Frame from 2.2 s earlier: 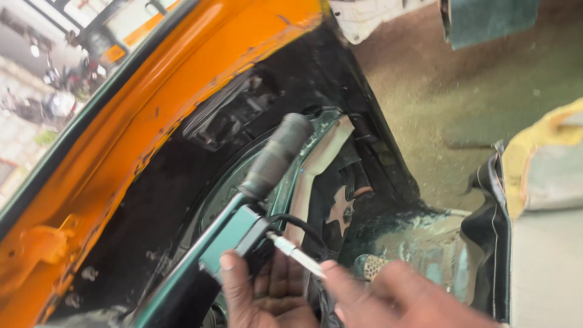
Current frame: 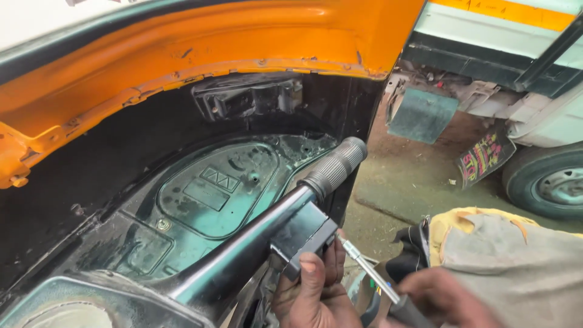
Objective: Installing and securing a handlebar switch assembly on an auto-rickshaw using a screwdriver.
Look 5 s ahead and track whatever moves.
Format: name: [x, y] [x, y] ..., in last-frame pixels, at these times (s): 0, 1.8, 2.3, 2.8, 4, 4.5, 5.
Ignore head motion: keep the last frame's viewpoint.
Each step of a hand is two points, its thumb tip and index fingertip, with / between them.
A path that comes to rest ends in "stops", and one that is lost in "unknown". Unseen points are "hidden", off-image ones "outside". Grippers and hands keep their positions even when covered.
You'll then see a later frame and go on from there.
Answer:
socket screwdriver with black handle: [390, 293] [414, 286] [417, 287] [418, 290] [420, 284] [412, 285] [425, 268]
left hand: [309, 254]/[308, 234] [322, 250]/[308, 231] [320, 248]/[305, 230] [320, 249]/[308, 229] [321, 245]/[307, 223] [319, 249]/[309, 226] [313, 247]/[306, 229]
right hand: [404, 312]/[405, 290] [439, 303]/[435, 286] [441, 298]/[442, 296] [439, 288]/[438, 294] [447, 296]/[458, 271] [445, 297]/[456, 283] [444, 290]/[455, 286]

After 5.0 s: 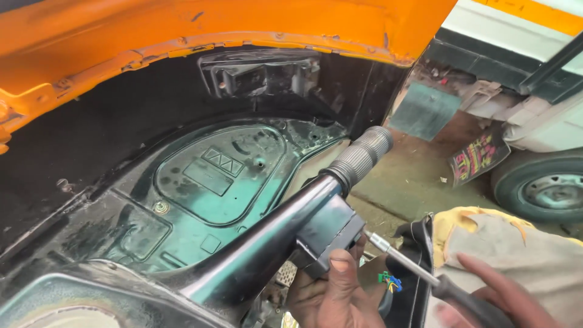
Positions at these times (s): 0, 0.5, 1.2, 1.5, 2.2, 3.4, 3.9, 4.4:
socket screwdriver with black handle: [434, 281] [430, 293] [429, 291] [421, 294] [435, 280] hidden [424, 299] [421, 295]
long thin metal screw: hidden hidden hidden hidden hidden hidden [360, 293] [343, 275]
left hand: [343, 257]/[328, 234] [344, 255]/[329, 229] [341, 266]/[321, 237] [348, 262]/[332, 235] [350, 253]/[328, 225] [315, 284]/[328, 240] [302, 275]/[323, 241] [299, 265]/[299, 235]
right hand: [453, 306]/[464, 303] [455, 316]/[461, 289] [452, 307]/[460, 281] [458, 303]/[462, 290] [446, 302]/[458, 267] [322, 300]/[334, 269] [386, 318]/[394, 302] [361, 287]/[371, 280]

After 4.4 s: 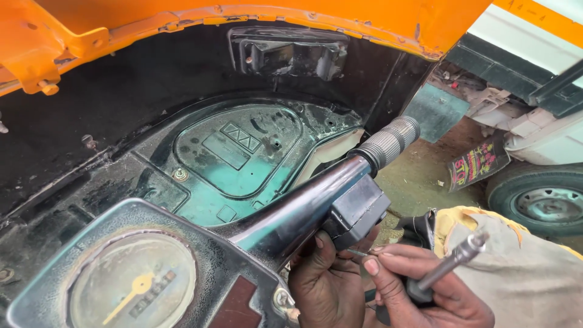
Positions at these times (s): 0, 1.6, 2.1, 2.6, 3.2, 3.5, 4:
socket screwdriver with black handle: [432, 277] hidden [395, 294] [388, 298] [401, 309] [392, 313] [411, 309]
long thin metal screw: [356, 253] [357, 247] [358, 252] [356, 259] [349, 259] [345, 260] [350, 259]
left hand: [319, 238]/[318, 212] [325, 231]/[327, 209] [326, 239]/[327, 215] [327, 241]/[329, 222] [328, 244]/[324, 216] [325, 252]/[335, 217] [322, 252]/[358, 230]

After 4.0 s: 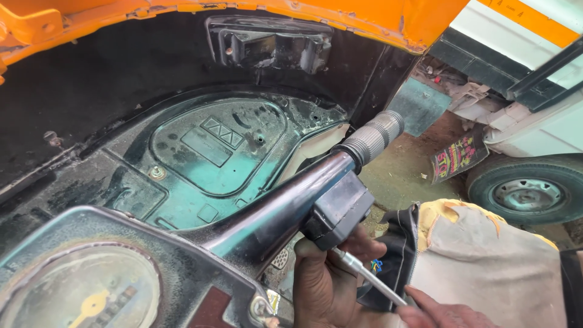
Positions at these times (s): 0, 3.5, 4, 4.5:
socket screwdriver with black handle: [395, 299] hidden [354, 283] [356, 276]
long thin metal screw: [336, 251] hidden [316, 234] [312, 221]
left hand: [306, 247]/[343, 223] [294, 231]/[287, 213] [300, 228]/[301, 205] [314, 237]/[331, 217]

